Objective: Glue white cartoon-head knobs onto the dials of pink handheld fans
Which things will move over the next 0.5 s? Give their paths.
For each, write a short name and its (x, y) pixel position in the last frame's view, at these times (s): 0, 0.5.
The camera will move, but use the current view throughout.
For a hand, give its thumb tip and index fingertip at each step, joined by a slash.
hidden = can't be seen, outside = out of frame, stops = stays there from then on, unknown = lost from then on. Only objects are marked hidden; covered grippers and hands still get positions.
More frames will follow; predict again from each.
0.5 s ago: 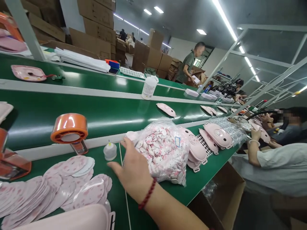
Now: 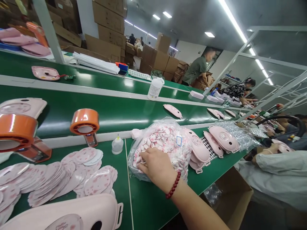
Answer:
right hand: (140, 163)/(140, 162) outside

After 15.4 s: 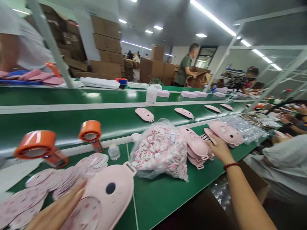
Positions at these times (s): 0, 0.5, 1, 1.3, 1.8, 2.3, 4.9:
small clear glue bottle with yellow nozzle: (114, 151) (114, 151) (114, 151) (114, 151) (103, 192) outside (106, 161)
right hand: (208, 134)/(207, 131) outside/(91, 212) outside/(81, 200) (105, 170)/(116, 153) (101, 205)/(102, 179) outside outside

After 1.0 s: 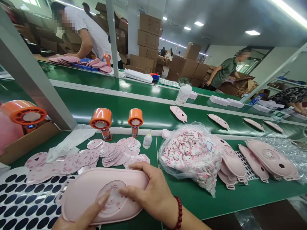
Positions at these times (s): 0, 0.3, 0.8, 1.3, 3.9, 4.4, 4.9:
small clear glue bottle with yellow nozzle: (147, 141) (147, 141) (154, 169) (142, 195) (149, 142) stops
pink oval shell with dial: (106, 195) (103, 193) (101, 190) (98, 197) (122, 189) (119, 193) (120, 190)
left hand: (106, 192)/(93, 174) (98, 189)/(87, 176) (101, 185)/(87, 173) (108, 198)/(97, 189) (129, 188)/(118, 172) (125, 192)/(116, 184) (125, 187)/(113, 177)
right hand: (122, 187)/(130, 167) (142, 150)/(151, 138) (151, 178)/(152, 157) (137, 200)/(137, 192) (136, 205)/(127, 199) (129, 201)/(121, 205) (128, 205)/(120, 200)

